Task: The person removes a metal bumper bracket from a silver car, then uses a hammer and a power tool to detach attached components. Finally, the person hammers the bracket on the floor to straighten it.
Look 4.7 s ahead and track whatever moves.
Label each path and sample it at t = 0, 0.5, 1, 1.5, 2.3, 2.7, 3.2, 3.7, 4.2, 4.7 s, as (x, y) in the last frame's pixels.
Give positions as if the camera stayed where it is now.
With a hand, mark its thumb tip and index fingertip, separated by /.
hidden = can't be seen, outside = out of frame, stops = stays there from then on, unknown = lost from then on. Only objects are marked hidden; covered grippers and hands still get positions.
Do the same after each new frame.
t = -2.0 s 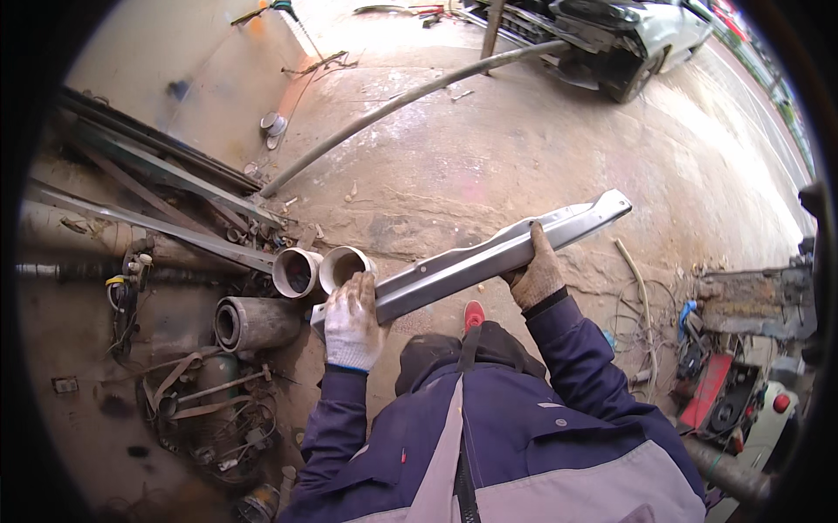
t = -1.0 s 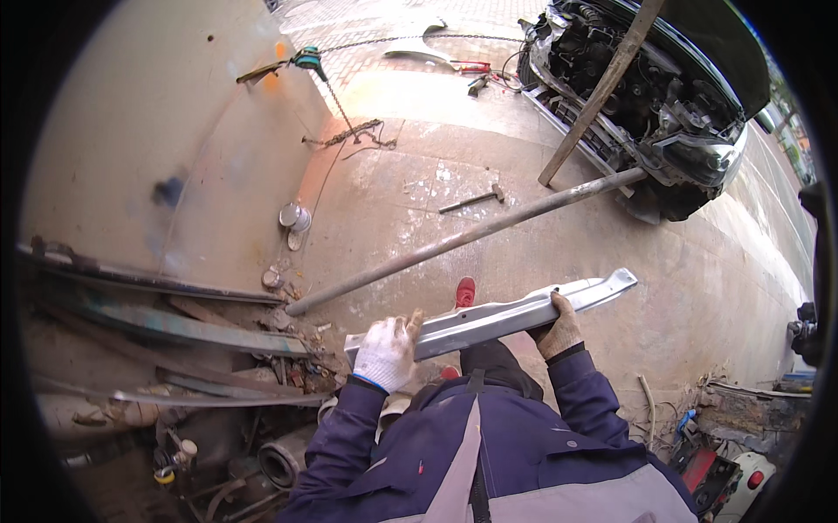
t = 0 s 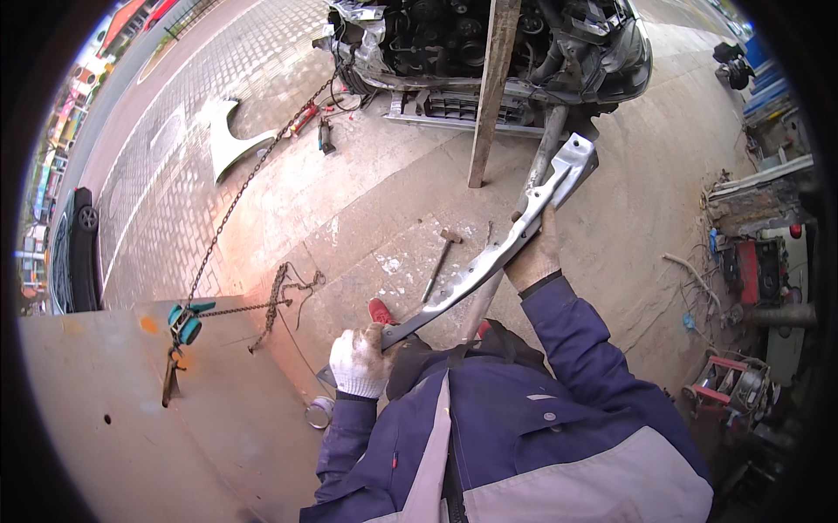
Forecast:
long silver metal bracket: (482, 271) (365, 234) (376, 192) (396, 208) (403, 207) (401, 204) (400, 211) stops
rusty sledgehammer: (443, 255) (443, 255) (443, 255) (451, 253) (457, 249) (434, 179) (408, 197) (423, 180) (422, 159) (404, 197)
left hand: (397, 347)/(378, 331) (304, 281)/(288, 277) (337, 224)/(324, 228) (370, 230)/(360, 233) (380, 232)/(378, 216) stops
right hand: (552, 205)/(526, 206) (456, 251)/(452, 260) (455, 269)/(461, 280) (448, 271)/(456, 276) (445, 261)/(452, 264) (430, 195)/(435, 193) (413, 206)/(421, 207) (415, 190)/(420, 188) (416, 177)/(419, 178) (410, 205)/(416, 205)

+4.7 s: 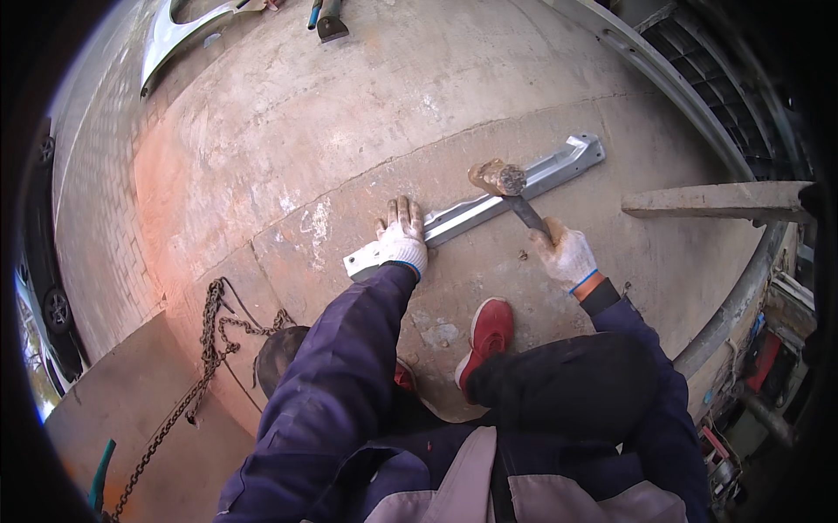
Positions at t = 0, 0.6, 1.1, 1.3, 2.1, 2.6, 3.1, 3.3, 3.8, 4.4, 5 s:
long silver metal bracket: (474, 212) (471, 217) (478, 216) (476, 213) (479, 211) (484, 206) (488, 207) (494, 215) (494, 229) (503, 222) (502, 212)
rusty sledgehammer: (516, 201) (485, 214) (521, 220) (546, 197) (592, 195) (555, 207) (562, 258) (567, 268) (568, 273) (563, 260) (558, 251)
left hand: (429, 249)/(413, 201) (433, 253)/(414, 204) (433, 251)/(413, 203) (432, 250)/(414, 203) (433, 250)/(410, 203) (431, 247)/(410, 202) (424, 246)/(416, 231) (425, 258)/(423, 246) (404, 268)/(398, 250) (414, 245)/(413, 239) (413, 256)/(410, 248)
right hand: (532, 234)/(539, 231) (506, 238)/(522, 238) (535, 244)/(544, 243) (554, 234)/(562, 239) (582, 233)/(588, 232) (556, 242)/(561, 249) (552, 284)/(548, 300) (552, 290)/(547, 305) (553, 306)/(549, 315) (546, 314)/(555, 315) (547, 298)/(554, 303)

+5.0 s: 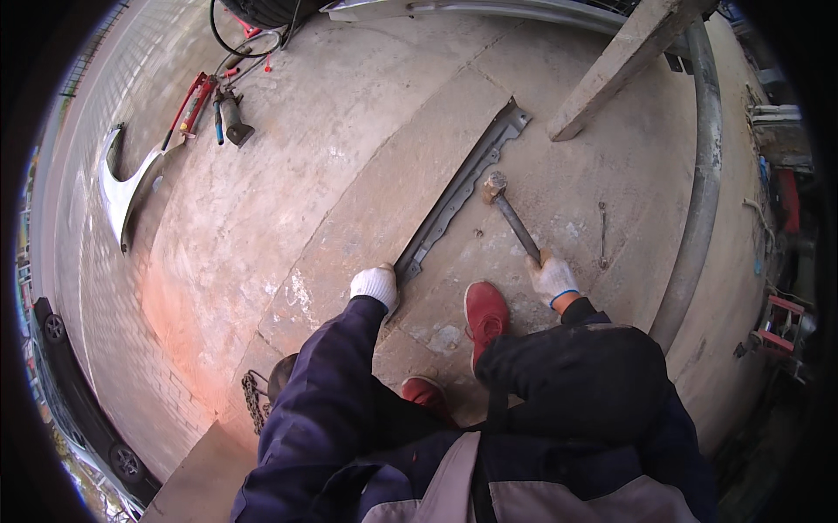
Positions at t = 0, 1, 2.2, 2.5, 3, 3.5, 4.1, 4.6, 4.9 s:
long silver metal bracket: (445, 207) (451, 211) (456, 226) (455, 217) (462, 216) (465, 214) (471, 213) (470, 215) (464, 212)
rusty sledgehammer: (508, 212) (546, 199) (482, 228) (505, 253) (489, 210) (507, 208) (516, 200) (505, 219) (534, 174)
left hand: (389, 283)/(384, 278) (402, 278)/(399, 277) (410, 282)/(407, 283) (415, 283)/(410, 284) (413, 286)/(410, 287) (416, 290)/(414, 292) stops
right hand: (524, 259)/(536, 260) (535, 247)/(546, 238) (520, 277)/(529, 267) (514, 283)/(525, 273) (523, 263)/(535, 260) (526, 248)/(536, 256) (529, 240)/(539, 252) (524, 252)/(534, 259) (543, 239)/(546, 245)

